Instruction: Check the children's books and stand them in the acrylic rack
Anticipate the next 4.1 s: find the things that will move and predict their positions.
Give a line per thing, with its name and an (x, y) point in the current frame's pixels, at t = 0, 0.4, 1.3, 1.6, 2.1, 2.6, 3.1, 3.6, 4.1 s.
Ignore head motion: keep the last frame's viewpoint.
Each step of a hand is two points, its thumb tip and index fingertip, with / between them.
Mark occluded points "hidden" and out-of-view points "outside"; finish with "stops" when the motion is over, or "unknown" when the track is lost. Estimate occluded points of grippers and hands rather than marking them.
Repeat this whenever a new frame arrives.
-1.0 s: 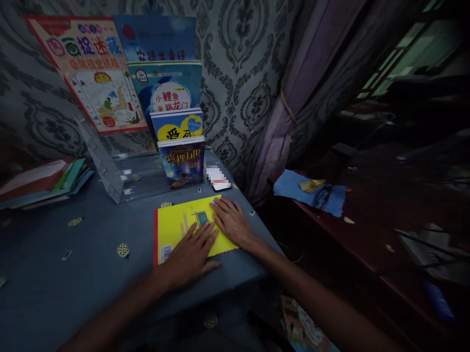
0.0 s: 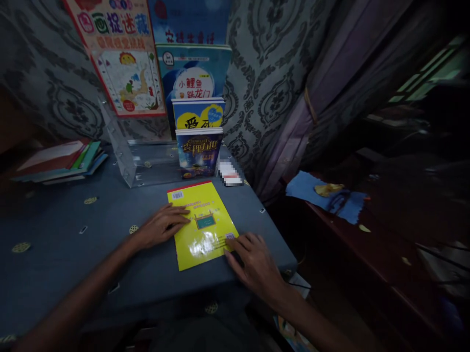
left hand: (182, 225)/(190, 222) (184, 215)/(187, 204) (184, 213)/(185, 199) (204, 217)/(206, 203) (226, 252)/(239, 246) (202, 222)/(210, 216) (171, 197)/(179, 194) stops
right hand: (227, 250)/(223, 244) (183, 211)/(180, 200) (208, 190)/(202, 184) (208, 187)/(201, 182) (205, 191)/(202, 183) (204, 196)/(202, 185) (180, 205)/(175, 200) (174, 261)/(164, 252) (177, 262)/(169, 242)

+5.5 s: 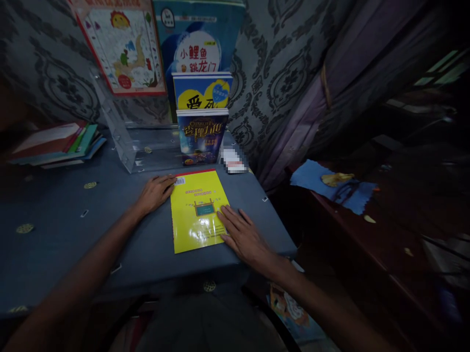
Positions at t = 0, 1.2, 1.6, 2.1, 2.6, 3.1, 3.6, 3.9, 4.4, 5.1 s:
yellow workbook with red bottom stripe: (201, 208) (206, 251) (220, 211) (202, 201) (204, 203) (204, 203) (205, 206) (203, 204) (201, 198) (203, 203)
left hand: (174, 186)/(178, 180) (167, 271)/(186, 254) (159, 205)/(173, 198) (172, 176)/(167, 170) (175, 180)/(175, 176) (177, 184)/(181, 180) (178, 185)/(181, 182) (184, 186)/(187, 181) (225, 228)/(239, 226) (200, 208)/(208, 199)
right hand: (221, 234)/(214, 215) (249, 281)/(236, 268) (244, 216)/(233, 209) (215, 189)/(222, 183) (219, 190)/(221, 182) (180, 186)/(173, 172) (213, 178)/(204, 168) (214, 175)/(204, 168) (211, 177)/(204, 171) (210, 177)/(203, 173)

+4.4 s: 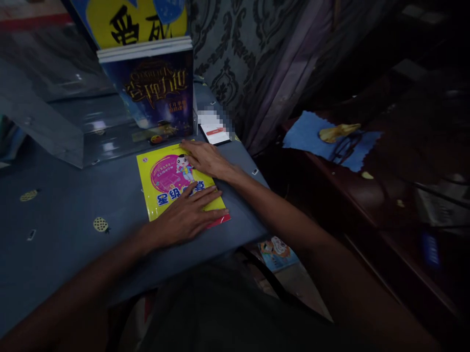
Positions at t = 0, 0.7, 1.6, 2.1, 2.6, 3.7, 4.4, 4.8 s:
yellow workbook with red bottom stripe: (178, 186) (183, 191) (178, 188) (181, 190) (151, 210) (151, 204) (151, 203) (155, 207)
left hand: (210, 217)/(226, 211) (178, 200)/(186, 186) (143, 169)/(151, 163) (143, 171)/(151, 163) (143, 166)/(152, 160) (187, 180)/(180, 188) (187, 179)/(180, 188) (150, 183)/(151, 177)
right hand: (187, 156)/(177, 149) (185, 156)/(177, 151) (153, 232)/(143, 228) (173, 218)/(159, 210) (181, 234)/(171, 226) (209, 152)/(199, 145) (206, 155)/(196, 147) (193, 189)/(189, 188)

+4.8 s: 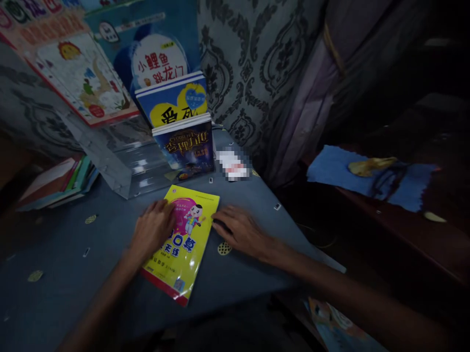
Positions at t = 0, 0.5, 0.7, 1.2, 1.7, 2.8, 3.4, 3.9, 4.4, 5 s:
yellow workbook with red bottom stripe: (178, 238) (192, 219) (192, 220) (190, 216) (190, 217) (193, 218) (195, 218) (191, 218) stops
left hand: (176, 214)/(177, 209) (171, 216)/(171, 214) (172, 216)/(170, 215) (212, 257)/(211, 238) (210, 253)/(212, 242) (177, 206)/(175, 193) (178, 205)/(175, 192) (178, 205)/(175, 192) (179, 210)/(175, 194) (180, 250)/(173, 218)
right hand: (213, 222)/(210, 221) (210, 203)/(203, 196) (208, 201)/(202, 194) (203, 195)/(198, 188) (203, 196)/(197, 188) (195, 223)/(191, 214) (197, 190)/(196, 180) (201, 224)/(199, 205) (204, 231)/(201, 213) (206, 231)/(202, 214)

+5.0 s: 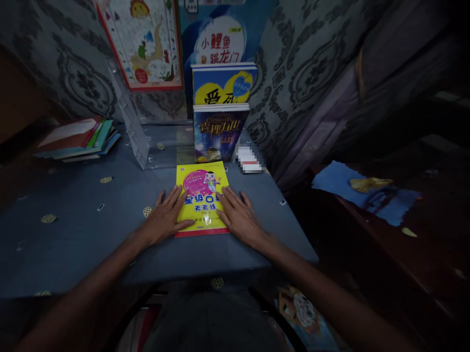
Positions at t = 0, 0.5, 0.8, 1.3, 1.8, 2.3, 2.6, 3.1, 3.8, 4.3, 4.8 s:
yellow workbook with red bottom stripe: (203, 197) (205, 198) (205, 197) (206, 194) (207, 194) (207, 200) (205, 202) (205, 199) (206, 199) (198, 207) (192, 216)
left hand: (192, 220)/(188, 193) (193, 221)/(189, 194) (211, 213)/(207, 192) (234, 235)/(245, 227) (234, 236)/(246, 227) (183, 173)/(184, 169) (184, 174)/(184, 169) (184, 176)/(183, 169) (183, 176)/(183, 169) (184, 179)/(188, 171) (212, 189)/(211, 186)
right hand: (218, 209)/(215, 195) (216, 189)/(213, 181) (216, 173)/(213, 166) (218, 174)/(214, 167) (217, 174)/(216, 164) (207, 177)/(201, 170) (211, 175)/(210, 165) (215, 185)/(214, 173) (215, 206)/(214, 190) (229, 181)/(225, 173) (237, 179)/(229, 179)

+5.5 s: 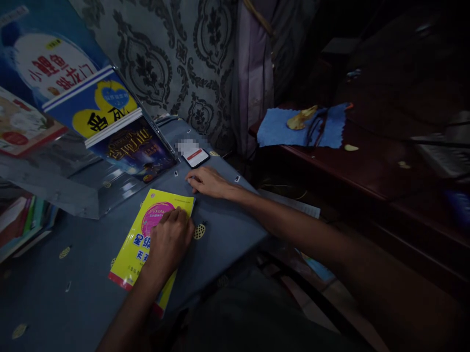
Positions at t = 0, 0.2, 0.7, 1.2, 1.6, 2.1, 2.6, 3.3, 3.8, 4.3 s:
yellow workbook with red bottom stripe: (154, 245) (154, 247) (155, 247) (156, 249) (166, 220) (170, 215) (171, 214) (165, 215) (164, 215) (168, 217)
left hand: (190, 218)/(188, 224) (187, 219)/(187, 224) (185, 222)/(187, 216) (143, 226)/(144, 217) (142, 220)/(143, 220) (142, 212)/(144, 211) (145, 210)/(149, 202) (194, 241)/(204, 228) (186, 238)/(193, 229) (140, 217)/(130, 204)
right hand: (189, 182)/(185, 185) (190, 181)/(185, 183) (188, 183)/(186, 186) (179, 220)/(188, 224) (175, 193)/(174, 191) (156, 206)/(152, 201) (169, 190)/(165, 179) (170, 192)/(166, 182) (191, 211)/(182, 201) (190, 213)/(181, 202)

